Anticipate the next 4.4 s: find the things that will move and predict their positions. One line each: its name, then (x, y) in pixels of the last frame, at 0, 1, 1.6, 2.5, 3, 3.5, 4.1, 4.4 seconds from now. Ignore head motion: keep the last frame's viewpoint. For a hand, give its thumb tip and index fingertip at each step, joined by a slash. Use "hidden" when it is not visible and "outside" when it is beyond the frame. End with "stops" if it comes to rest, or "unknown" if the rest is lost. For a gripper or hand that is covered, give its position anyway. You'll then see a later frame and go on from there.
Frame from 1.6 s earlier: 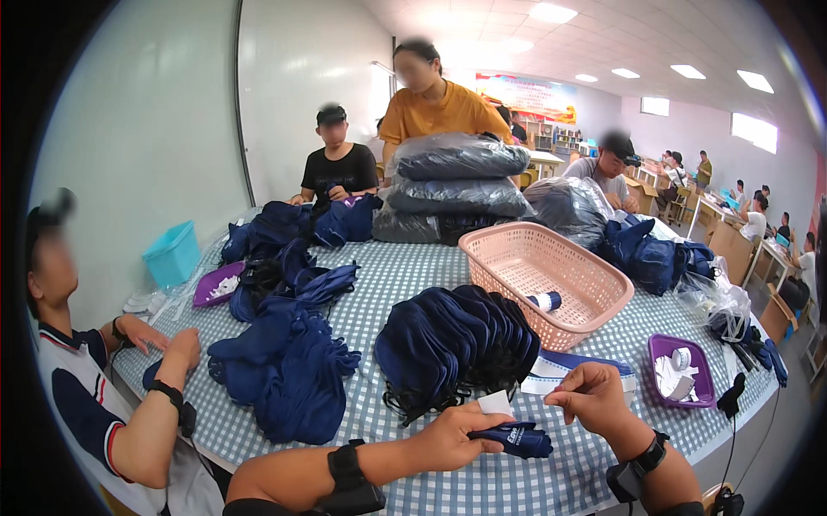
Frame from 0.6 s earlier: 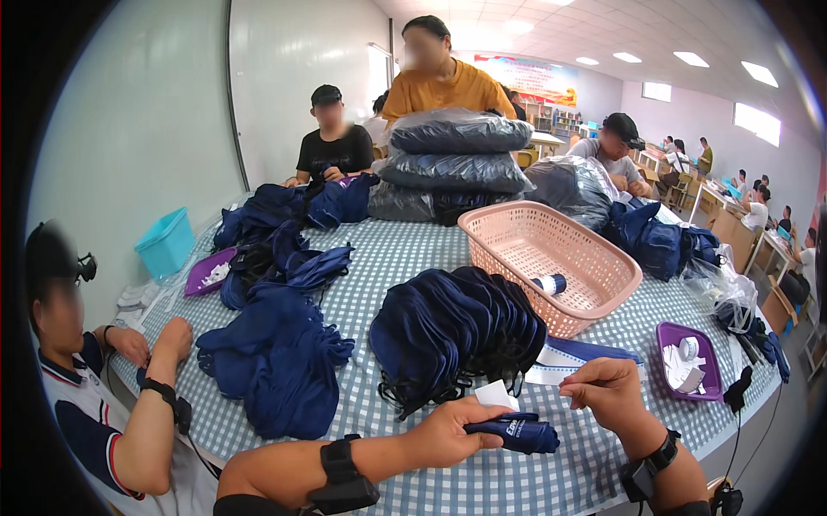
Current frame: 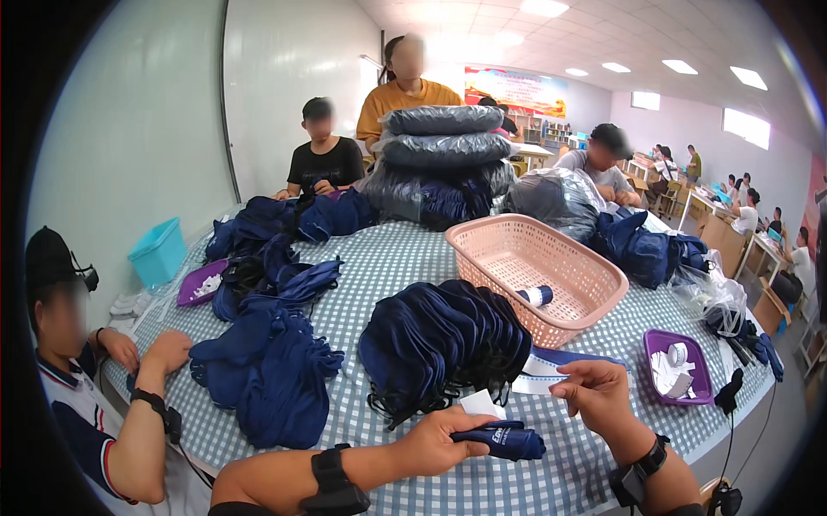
rolled navy eye mask bundle: (501, 440) (508, 439) (508, 437) (511, 463) (508, 448) (498, 442) (500, 434) (497, 433)
white paper band with blue trim: (481, 405) (487, 403) (487, 403) (488, 419) (504, 413) (489, 413) (492, 418) (495, 418)
left hand: (487, 454)/(501, 421) (494, 452)/(507, 421) (494, 451)/(508, 421) (482, 469)/(514, 445) (478, 453)/(509, 433) (485, 456)/(491, 436) (477, 448)/(489, 424) (478, 448)/(484, 419)
right hand: (556, 385)/(563, 383) (548, 384)/(557, 387) (510, 330)/(519, 307) (502, 432)/(503, 429) (515, 415)/(514, 411) (503, 439)/(497, 428) (497, 447)/(499, 426) (499, 442)/(502, 419)

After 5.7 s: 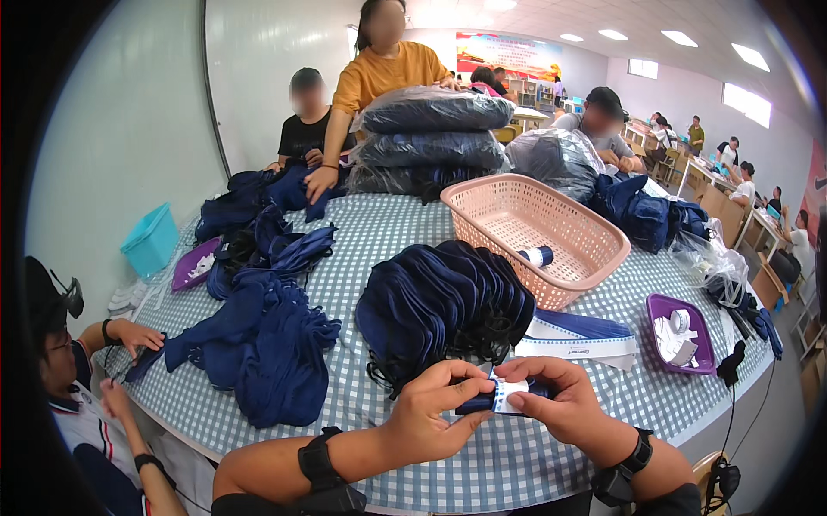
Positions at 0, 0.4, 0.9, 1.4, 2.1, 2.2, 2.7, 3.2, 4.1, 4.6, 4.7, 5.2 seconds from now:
rolled navy eye mask bundle: (501, 397) (509, 396) (519, 405) (507, 399) (484, 392) (488, 392) (492, 394) (500, 396) stops
white paper band with blue trim: (509, 395) (511, 395) (519, 405) (504, 403) (481, 399) (486, 400) (493, 400) (501, 400) stops
left hand: (486, 415)/(492, 385) (486, 415)/(493, 388) (486, 418)/(498, 397) (476, 413)/(481, 392) (462, 407)/(458, 384) (466, 406)/(463, 383) (475, 412)/(472, 387) (477, 407)/(485, 382) (483, 409)/(486, 382) stops
right hand: (510, 398)/(506, 380) (512, 406)/(510, 377) (519, 421)/(516, 383) (511, 421)/(503, 383) (489, 411)/(484, 379) (490, 411)/(485, 377) (494, 411)/(490, 385) (501, 408)/(498, 384) stops

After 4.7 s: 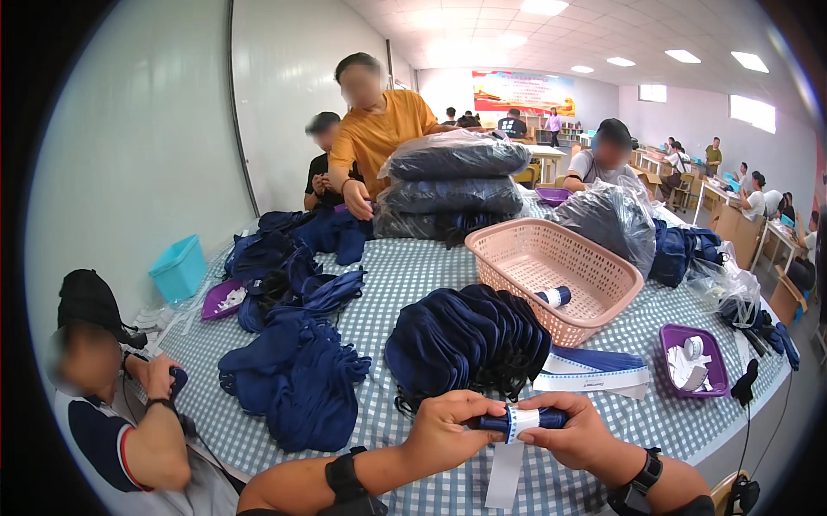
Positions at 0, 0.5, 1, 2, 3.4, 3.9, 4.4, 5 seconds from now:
left hand: (502, 436)/(503, 412) (504, 436)/(504, 409) (502, 438)/(503, 413) (500, 445)/(502, 417) (496, 444)/(505, 417) (504, 457)/(517, 408) (503, 449)/(516, 407) (504, 437)/(512, 408)
right hand: (521, 437)/(517, 412) (522, 437)/(518, 413) (521, 440)/(517, 413) (519, 442)/(516, 415) (520, 445)/(515, 418) (527, 441)/(525, 413) (523, 442)/(522, 414) (526, 441)/(523, 393)

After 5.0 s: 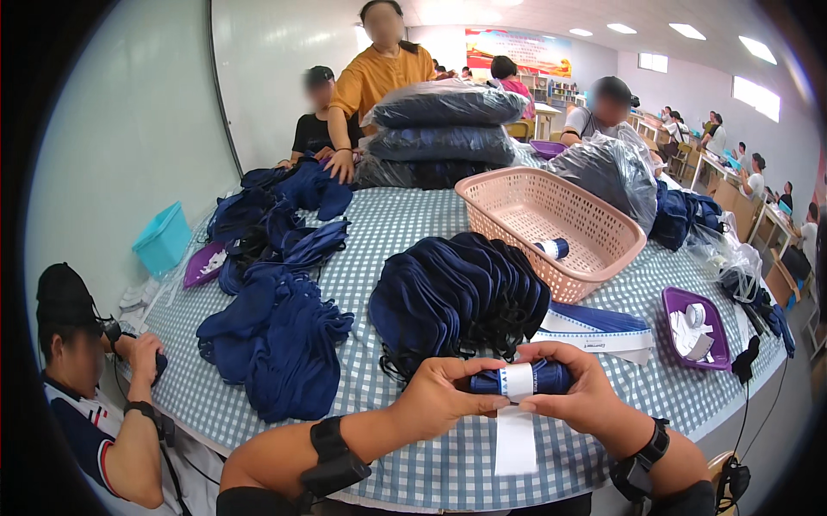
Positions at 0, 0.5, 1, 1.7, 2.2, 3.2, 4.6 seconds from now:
rolled navy eye mask bundle: (516, 379) (505, 382) (507, 397) (513, 402) (511, 409) (508, 410) (514, 400)
white paper band with blue trim: (517, 384) (520, 390) (517, 396) (527, 397) (524, 410) (514, 412) (520, 401)
left hand: (499, 402)/(507, 369) (495, 396)/(504, 364) (490, 404)/(511, 374) (488, 412)/(508, 392) (490, 423)/(503, 412) (487, 411)/(493, 404) (503, 420)/(505, 385)
right hand: (523, 408)/(519, 353) (523, 406)/(512, 390) (523, 396)/(520, 388) (521, 406)/(516, 384) (526, 418)/(528, 406) (515, 424)/(531, 414) (517, 416)/(543, 410)

